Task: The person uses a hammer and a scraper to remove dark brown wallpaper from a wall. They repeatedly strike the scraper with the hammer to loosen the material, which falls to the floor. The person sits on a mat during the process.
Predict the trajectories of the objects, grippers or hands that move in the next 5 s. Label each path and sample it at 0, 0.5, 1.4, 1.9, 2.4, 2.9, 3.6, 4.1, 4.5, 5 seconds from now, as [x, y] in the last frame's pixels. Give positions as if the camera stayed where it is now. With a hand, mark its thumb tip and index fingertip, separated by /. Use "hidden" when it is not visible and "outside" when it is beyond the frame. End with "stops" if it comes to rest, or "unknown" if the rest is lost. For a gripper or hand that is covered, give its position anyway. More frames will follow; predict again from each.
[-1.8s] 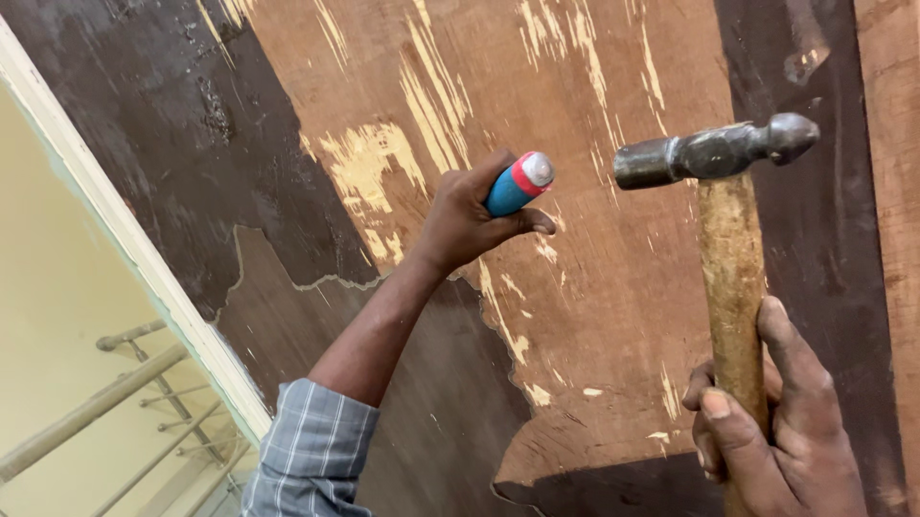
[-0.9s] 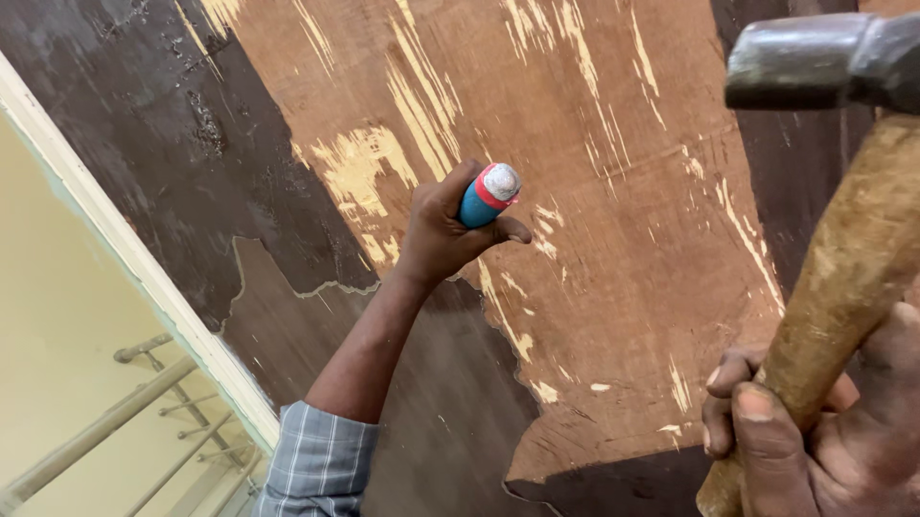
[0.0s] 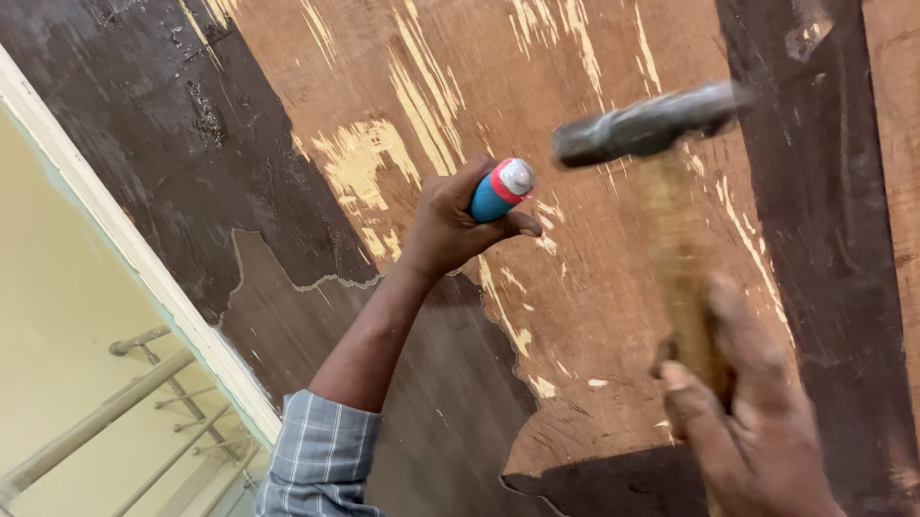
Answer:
ball-peen hammer with wooden handle: [683, 273] [761, 247] outside [829, 234] [834, 256] [843, 262] [697, 297] [774, 303] [741, 383] outside
chisel scraper with blue and red handle: [490, 200] [499, 198] [514, 197] [515, 190] [520, 192] [528, 193] [532, 204] [505, 215] [585, 415] outside
left hand: [541, 229]/[513, 184] [549, 224]/[523, 179] [560, 229]/[531, 185] [560, 224]/[529, 181] [565, 223]/[536, 185] [567, 223]/[539, 189] [561, 244]/[561, 194] [545, 244]/[527, 196] [585, 431]/[581, 398] outside
right hand: [679, 383]/[721, 296] [714, 357]/[794, 259] [907, 339]/outside [752, 340]/[850, 250] [734, 349]/[810, 267] [764, 343]/[858, 250] [702, 364]/[725, 264] [749, 393]/[811, 299] [704, 456]/[709, 408] outside

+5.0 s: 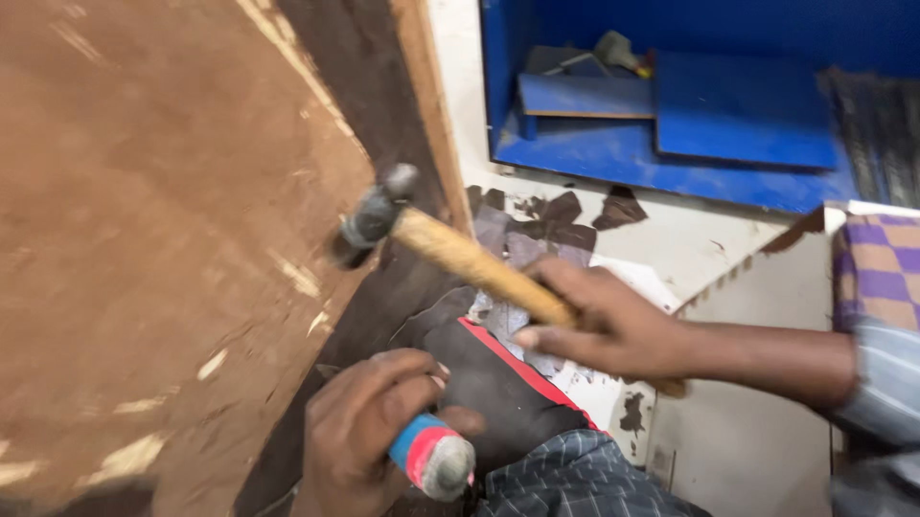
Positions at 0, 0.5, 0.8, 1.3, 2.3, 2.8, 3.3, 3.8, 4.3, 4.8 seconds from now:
ball-peen hammer with wooden handle: [496, 280] [842, 279] [775, 291] [740, 276] outside outside outside outside outside outside
chisel scraper with blue and red handle: [410, 438] [588, 322] [761, 311] [805, 296] hidden outside outside outside outside outside
stool with purple checkered mat seat: [880, 287] [880, 287] [880, 287] [880, 287] [880, 287] [880, 287] [880, 287] [880, 287] [880, 287] outside
left hand: [484, 428]/[437, 385] [613, 339]/[638, 299] [784, 341]/[833, 300] [860, 361]/[845, 356] unknown
right hand: [522, 340]/[517, 297] [820, 274]/[814, 266] [777, 280]/[772, 273] [749, 245]/[748, 240] unknown

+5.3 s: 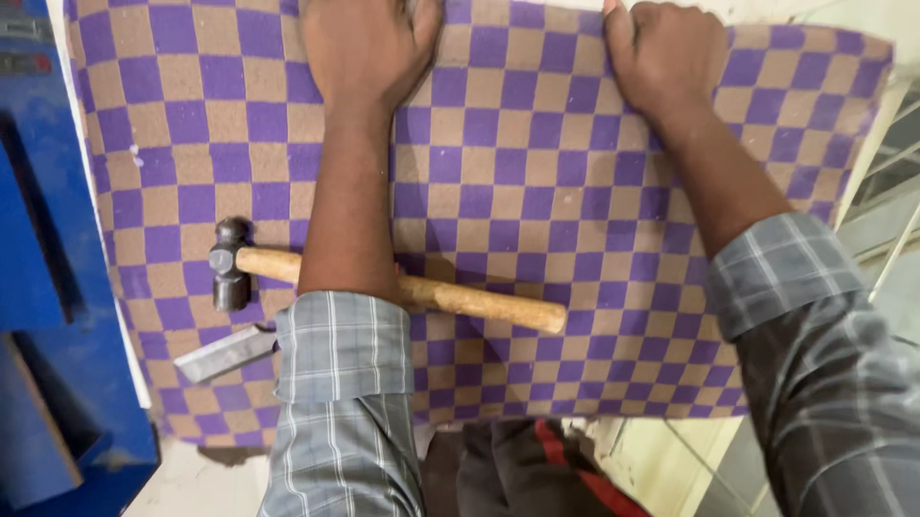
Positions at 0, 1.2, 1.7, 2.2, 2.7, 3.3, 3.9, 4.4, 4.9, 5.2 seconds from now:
ball-peen hammer with wooden handle: [395, 287] [395, 287] [395, 287] [407, 354] [404, 234] [446, 252] [453, 230] outside outside outside
chisel scraper with blue and red handle: [266, 342] [266, 342] [276, 417] [325, 441] [296, 391] [357, 385] [396, 406] outside outside outside
stool with purple checkered mat seat: [467, 215] [468, 249] [492, 302] stops
left hand: outside/[398, 18] [442, 65]/[409, 28] [386, 390]/[341, 364] [327, 453]/[309, 434] [315, 411]/[273, 379] [344, 377]/[331, 357] [361, 410]/[366, 397] outside unknown
right hand: [613, 13]/[635, 55] [606, 68]/[625, 105] [608, 152]/[623, 163] [367, 399]/[357, 363] [345, 295]/[322, 250] [404, 302]/[389, 268] [449, 312]/[444, 267] outside outside outside

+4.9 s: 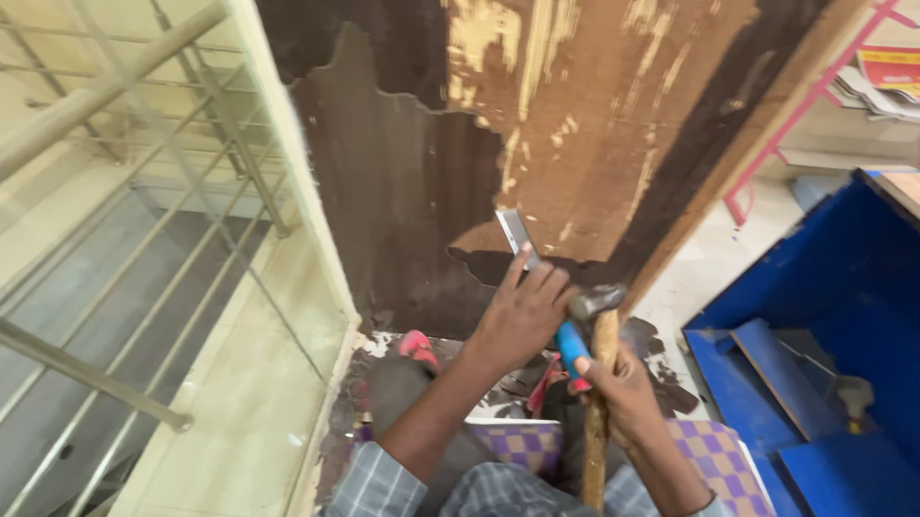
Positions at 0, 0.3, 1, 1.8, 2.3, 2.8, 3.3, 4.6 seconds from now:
ball-peen hammer with wooden handle: [599, 395] [549, 317] [572, 272] [655, 276] [592, 282] [530, 296] [508, 290] [586, 399]
chisel scraper with blue and red handle: [553, 316] [506, 235] [520, 237] [595, 224] [537, 261] [487, 317] [492, 320] [613, 443]
stool with purple checkered mat seat: [546, 460] [546, 460] [546, 460] [546, 460] [546, 460] outside outside outside
left hand: [562, 305]/[573, 286] [470, 352]/[487, 340] [635, 241]/[631, 192] [781, 228]/[758, 186] [432, 413]/[418, 428] [447, 433]/[428, 433] [466, 420]/[459, 431] outside
right hand: [582, 358]/[583, 346] [529, 275]/[528, 267] [548, 265]/[549, 253] [641, 257]/[635, 236] [568, 282]/[551, 258] [521, 317]/[494, 298] [522, 303]/[487, 299] [551, 381]/[520, 371]

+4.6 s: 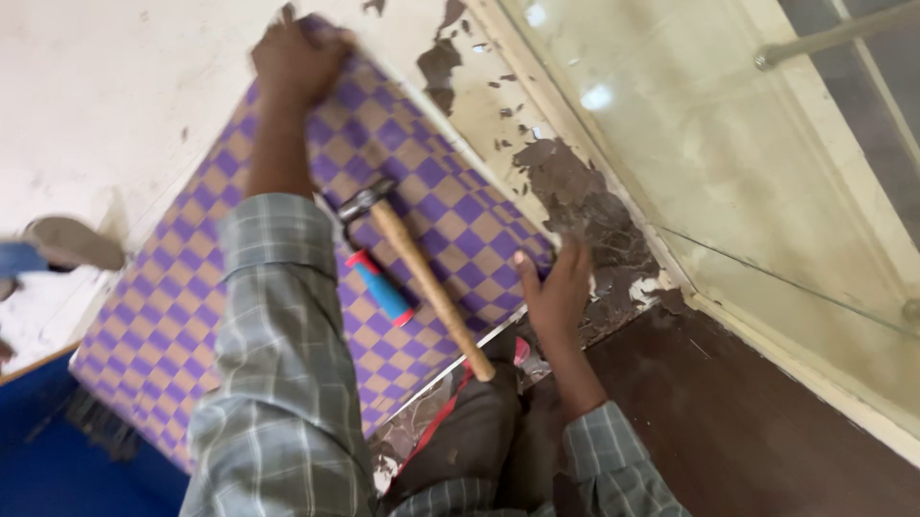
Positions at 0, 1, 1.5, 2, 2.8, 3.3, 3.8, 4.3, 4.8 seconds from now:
ball-peen hammer with wooden handle: [421, 276] [421, 276] [421, 276] [421, 276] [421, 276] [421, 276] [475, 241] [604, 315] outside
chisel scraper with blue and red handle: [367, 273] [367, 273] [367, 273] [367, 273] [367, 273] [367, 273] [367, 273] [367, 273] [569, 218]
stool with purple checkered mat seat: [316, 258] [365, 241] [367, 234] [422, 250] [399, 233] [395, 224] [430, 195] [419, 156] [419, 156]
left hand: [345, 38]/[283, 6] outside/[271, 11] outside [403, 11]/[360, 15] outside/[346, 10] outside [386, 11]/outside [427, 109]/[446, 95] [530, 217]/[583, 192]
right hand: [519, 254]/[564, 227] [543, 242]/[588, 212] [535, 237]/[580, 210] [593, 280]/[641, 277] [632, 241]/[626, 236] [630, 216]/[634, 210] [460, 276]/[492, 244] [570, 311]/[600, 317] [649, 461]/[657, 461]

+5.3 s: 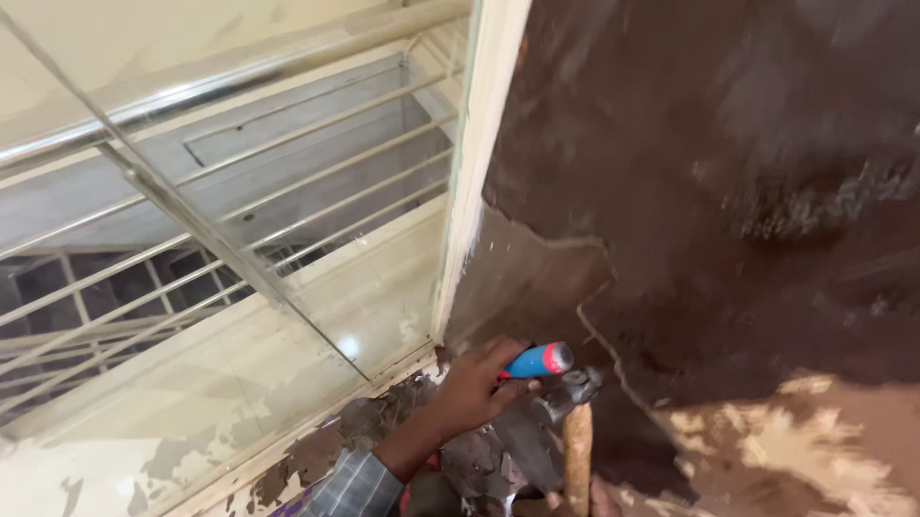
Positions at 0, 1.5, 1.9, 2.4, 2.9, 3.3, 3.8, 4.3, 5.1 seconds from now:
ball-peen hammer with wooden handle: [578, 467] outside outside outside outside outside outside outside [294, 513]
chisel scraper with blue and red handle: [515, 369] [403, 335] [404, 331] [406, 321] [402, 323] [400, 319] [389, 309] [405, 305] [399, 295]
left hand: [532, 388]/[523, 356] [442, 346]/[451, 352] [444, 338]/[458, 341] [449, 338]/[460, 330] [447, 336]/[457, 328] [432, 347]/[449, 329] [433, 329]/[444, 319] [439, 321]/[455, 315] [431, 321]/[446, 308]
right hand: [563, 496]/[577, 467] outside outside outside outside [384, 515]/[415, 514] outside outside [404, 482]/[436, 483]

